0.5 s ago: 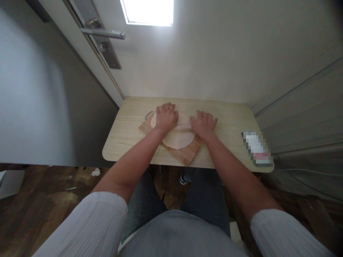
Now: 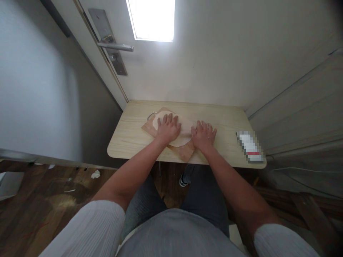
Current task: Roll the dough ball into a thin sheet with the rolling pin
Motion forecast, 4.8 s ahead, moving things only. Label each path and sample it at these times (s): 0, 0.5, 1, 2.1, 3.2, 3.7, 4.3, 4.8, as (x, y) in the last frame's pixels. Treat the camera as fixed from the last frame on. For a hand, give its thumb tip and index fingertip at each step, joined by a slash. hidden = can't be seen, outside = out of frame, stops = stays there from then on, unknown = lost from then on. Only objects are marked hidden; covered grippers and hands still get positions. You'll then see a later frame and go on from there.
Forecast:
wooden rolling pin: (185, 134) (187, 140) (185, 134) (187, 142) (184, 130) (186, 139) (186, 147) (185, 141)
left hand: (180, 124)/(177, 117) (183, 140)/(181, 129) (181, 126)/(179, 119) (185, 145)/(181, 133) (180, 123)/(177, 116) (184, 137)/(179, 126) (186, 160)/(182, 143) (184, 141)/(181, 130)
right hand: (194, 128)/(198, 122) (195, 145)/(202, 134) (193, 130)/(198, 124) (195, 146)/(201, 137) (190, 124)/(194, 119) (192, 138)/(197, 131) (195, 152)/(200, 142) (192, 138)/(196, 132)

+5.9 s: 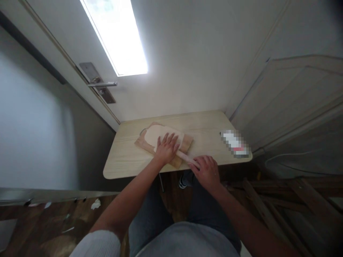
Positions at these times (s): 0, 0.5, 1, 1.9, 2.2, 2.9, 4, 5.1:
wooden rolling pin: (183, 156) (191, 152) (185, 158) (185, 154) (184, 158) (191, 142) (191, 146) (184, 163)
left hand: (178, 145)/(178, 137) (185, 137)/(184, 130) (176, 154)/(173, 143) (180, 150)/(177, 140) (179, 158)/(174, 145) (187, 131)/(186, 127) (187, 134)/(185, 128) (185, 147)/(185, 138)
right hand: (190, 164)/(194, 162) (198, 153)/(202, 149) (193, 162)/(197, 154) (188, 159)/(193, 151) (191, 163)/(194, 154) (195, 145)/(198, 139) (196, 151)/(198, 145) (188, 169)/(189, 163)

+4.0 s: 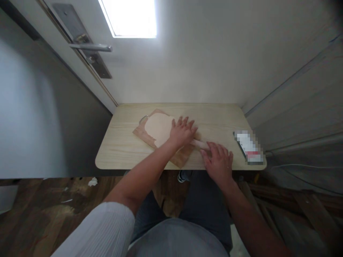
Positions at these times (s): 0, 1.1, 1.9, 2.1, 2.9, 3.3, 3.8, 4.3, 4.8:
wooden rolling pin: (198, 143) (188, 162) (189, 151) (182, 149) (166, 144) (165, 149) (161, 155) (162, 151) (161, 151)
flattened pale dough: (167, 131) (164, 135) (164, 136) (165, 135) (162, 134) (165, 134) (164, 137) (165, 138) (166, 142)
wooden cutting board with metal handle: (167, 136) (164, 141) (163, 141) (164, 140) (162, 140) (164, 140) (162, 143) stops
left hand: (196, 129)/(193, 121) (192, 145)/(192, 133) (164, 171)/(158, 148) (158, 171)/(155, 151) (159, 152)/(155, 143) (153, 152)/(147, 140) (152, 157)/(146, 148) (149, 149)/(146, 141) (151, 147)/(148, 138)
right hand: (203, 151)/(206, 144) (192, 170)/(193, 163) (200, 160)/(196, 152) (194, 157)/(190, 149) (176, 144)/(170, 135) (171, 153)/(171, 141) (171, 155)/(172, 147) (170, 153)/(171, 146) (169, 151)/(171, 145)

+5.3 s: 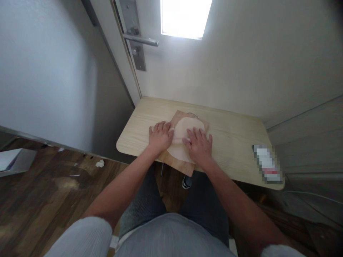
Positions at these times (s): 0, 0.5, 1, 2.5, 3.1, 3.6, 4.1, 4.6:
wooden rolling pin: (178, 141) (177, 134) (179, 143) (179, 129) (180, 132) (180, 140) (180, 136) (178, 130)
left hand: (172, 131)/(171, 125) (170, 120)/(168, 117) (174, 135)/(172, 129) (177, 113)/(175, 111) (177, 120)/(175, 117) (177, 134)/(175, 128) (176, 129)/(174, 122) (175, 119)/(174, 115)
right hand: (185, 140)/(188, 130) (184, 128)/(187, 120) (185, 142)/(191, 132) (183, 117)/(189, 111) (185, 125)/(190, 118) (185, 138)/(191, 129) (184, 132)/(189, 125) (185, 121)/(188, 116)

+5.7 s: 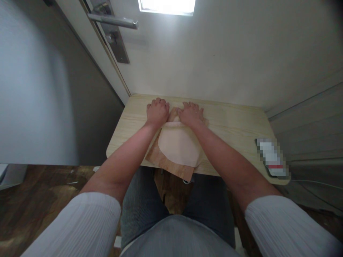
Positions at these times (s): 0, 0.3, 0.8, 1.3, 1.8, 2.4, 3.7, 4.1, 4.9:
wooden rolling pin: (173, 124) (173, 126) (174, 131) (178, 147) (176, 148) (175, 154) (186, 149) (187, 145) (189, 137)
flattened pale dough: (180, 141) (179, 140) (180, 139) (183, 140) (182, 141) (181, 145) (186, 148) stops
wooden cutting board with metal handle: (178, 143) (178, 143) (178, 143) (178, 143) (178, 143) (180, 147) (183, 152) stops
left hand: (168, 103)/(165, 105) (168, 105)/(166, 107) (169, 119)/(166, 115) (172, 145)/(169, 134) (159, 151)/(154, 142) (158, 163)/(154, 154) (170, 140)/(170, 129) (171, 132)/(172, 123) (174, 118)/(174, 114)
right hand: (179, 109)/(184, 104) (180, 110)/(184, 106) (181, 121)/(186, 114) (182, 148)/(188, 135) (189, 152)/(189, 147) (189, 158)/(191, 151) (201, 151)/(205, 141) (202, 143)/(206, 135) (204, 126)/(207, 124)

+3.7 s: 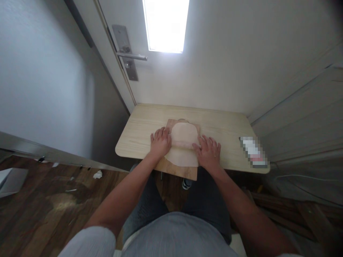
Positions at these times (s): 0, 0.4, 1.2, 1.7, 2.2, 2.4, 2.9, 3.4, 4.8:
wooden rolling pin: (182, 145) (184, 142) (185, 136) (185, 134) (185, 134) (184, 136) (184, 142) (183, 140) (180, 145)
flattened pale dough: (183, 143) (183, 144) (182, 144) (182, 145) (182, 144) (182, 144) (183, 144) (183, 144) (177, 148)
left hand: (170, 137)/(169, 129) (170, 131)/(171, 125) (173, 121)/(172, 118) (173, 118)/(171, 118) (172, 117)/(171, 119) (172, 119)/(172, 121) (169, 136)/(171, 130) (167, 142)/(171, 137) (165, 144)/(167, 140)
right hand: (195, 145)/(198, 138) (195, 139)/(199, 133) (196, 127)/(199, 125) (196, 124)/(199, 123) (197, 125)/(199, 124) (197, 128)/(199, 126) (194, 145)/(199, 138) (194, 144)/(194, 139) (193, 153)/(192, 148)

